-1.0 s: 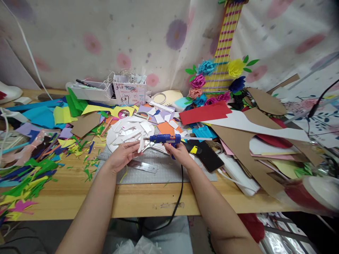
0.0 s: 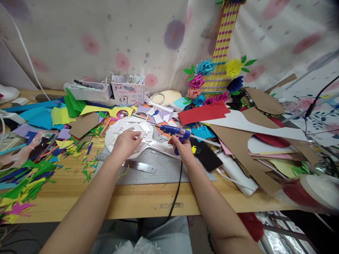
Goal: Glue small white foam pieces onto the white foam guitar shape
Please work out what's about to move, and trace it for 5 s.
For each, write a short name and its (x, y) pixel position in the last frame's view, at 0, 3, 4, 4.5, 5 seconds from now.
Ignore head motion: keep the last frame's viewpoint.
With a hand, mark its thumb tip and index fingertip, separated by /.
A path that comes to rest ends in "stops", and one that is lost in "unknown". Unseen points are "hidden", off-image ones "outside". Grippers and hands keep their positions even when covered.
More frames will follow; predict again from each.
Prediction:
blue hot glue gun: (177, 133) (183, 131) (166, 142) (167, 141) (171, 137)
left hand: (141, 137)/(141, 136) (140, 123)/(139, 130) (134, 137)/(139, 134) (138, 139)/(142, 138) (134, 135)/(137, 136)
right hand: (172, 135)/(170, 143) (177, 132)/(173, 138) (162, 147)/(165, 152) (162, 146)/(165, 150) (164, 142)/(166, 148)

